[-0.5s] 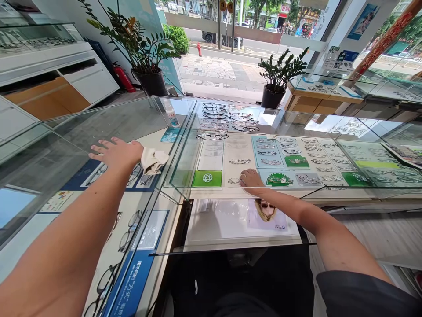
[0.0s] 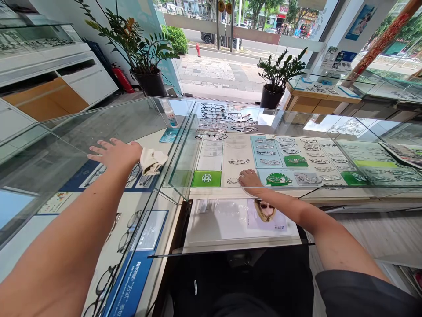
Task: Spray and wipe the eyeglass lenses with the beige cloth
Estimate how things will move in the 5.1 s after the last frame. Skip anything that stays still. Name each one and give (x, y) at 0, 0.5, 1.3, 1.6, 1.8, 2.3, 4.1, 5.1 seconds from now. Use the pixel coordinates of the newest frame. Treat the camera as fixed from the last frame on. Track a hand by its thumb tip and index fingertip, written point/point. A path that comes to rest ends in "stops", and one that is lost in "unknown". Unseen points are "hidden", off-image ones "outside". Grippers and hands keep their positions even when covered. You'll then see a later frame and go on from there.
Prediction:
thin dark-rimmed eyeglasses: (239, 161) (239, 161) (237, 162) (237, 166) (237, 167) stops
thin brown-rimmed eyeglasses: (243, 129) (243, 129) (243, 129) (243, 129) (243, 129) (243, 129) (241, 125) (235, 164)
thin wire-framed eyeglasses: (243, 125) (243, 125) (243, 125) (243, 125) (243, 125) (243, 125) (241, 122) (234, 160)
right hand: (241, 181)/(239, 181) (240, 180)/(240, 180) (238, 167)/(238, 165) (238, 169)/(237, 168) (238, 171)/(238, 170) (238, 174)/(238, 173) (246, 125)/(242, 123) (242, 166)/(236, 161)

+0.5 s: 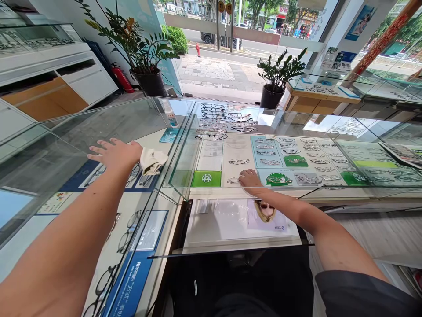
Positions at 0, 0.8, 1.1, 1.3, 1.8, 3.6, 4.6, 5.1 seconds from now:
thin dark-rimmed eyeglasses: (239, 161) (237, 162) (237, 166) (237, 167) stops
thin brown-rimmed eyeglasses: (243, 129) (243, 129) (243, 129) (243, 129) (243, 129) (241, 125) (235, 164) (236, 157)
thin wire-framed eyeglasses: (243, 125) (243, 125) (243, 125) (243, 125) (243, 125) (241, 122) (235, 160) (235, 153)
right hand: (241, 180)/(240, 181) (238, 167)/(238, 165) (238, 170)/(237, 168) (238, 171)/(238, 170) (238, 174)/(238, 173) (246, 125)/(242, 124) (242, 166)/(236, 161) (241, 158)/(237, 156)

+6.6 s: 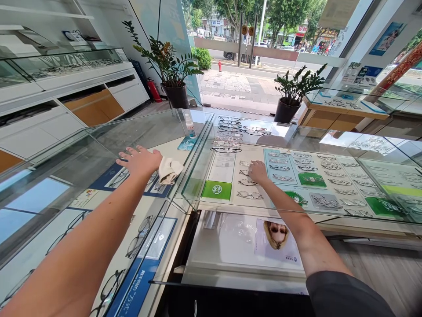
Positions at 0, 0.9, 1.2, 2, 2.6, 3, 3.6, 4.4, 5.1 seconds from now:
dark wire-framed eyeglasses bunch: (255, 130) (255, 130) (255, 130) (255, 130) (255, 130) (253, 130) (248, 154) (242, 190) (249, 154)
right hand: (250, 171)/(250, 168) (250, 171)/(249, 168) (250, 171)/(249, 170) (248, 173)/(248, 173) (231, 179)/(238, 183) (256, 134)/(255, 134) unknown

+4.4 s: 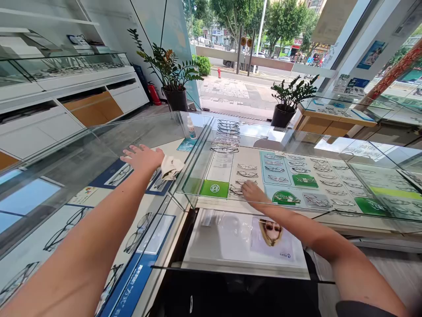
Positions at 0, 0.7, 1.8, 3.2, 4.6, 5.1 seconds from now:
dark wire-framed eyeglasses bunch: (238, 188) (246, 156) stops
silver-framed eyeglasses: (224, 150) (224, 150) (224, 150) (221, 149) (212, 179) (211, 189)
light metal-framed eyeglasses: (225, 146) (225, 146) (225, 146) (222, 145) (215, 176) (214, 179)
right hand: (244, 191)/(242, 192) (249, 157)/(247, 157) (234, 171)/(235, 171) (229, 149)/(227, 150) (221, 179)/(220, 179) (217, 187)/(217, 188)

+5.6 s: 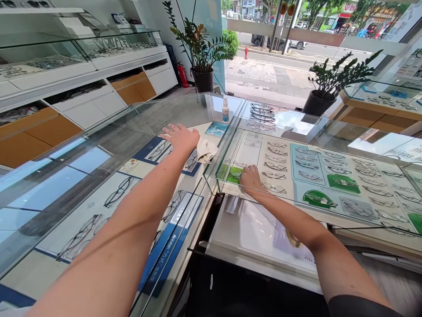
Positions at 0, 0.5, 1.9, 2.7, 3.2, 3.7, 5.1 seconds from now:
pale thin-framed eyeglasses: (261, 126) (261, 126) (261, 126) (259, 128) (233, 211) (243, 166) (242, 168)
right hand: (242, 177)/(242, 178) (246, 163)/(245, 165) (227, 209)/(249, 213) (257, 133)/(255, 133) (243, 248)/(238, 213) (241, 169)/(246, 160) (238, 171)/(240, 170)

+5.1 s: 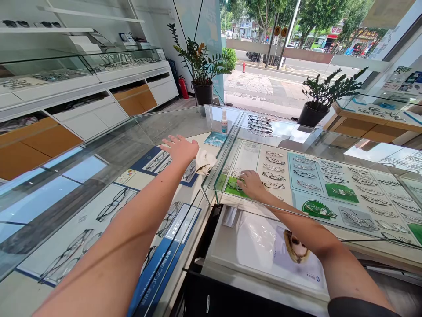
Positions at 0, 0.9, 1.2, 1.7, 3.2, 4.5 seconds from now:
pinkish thin-framed eyeglasses: (260, 132) (258, 130) (259, 129) (232, 243) (242, 177) (242, 174)
right hand: (237, 181)/(239, 180) (258, 138)/(259, 138) (258, 136)/(258, 136) (252, 269)/(236, 238) (236, 186)/(238, 182) (262, 128)/(260, 130)

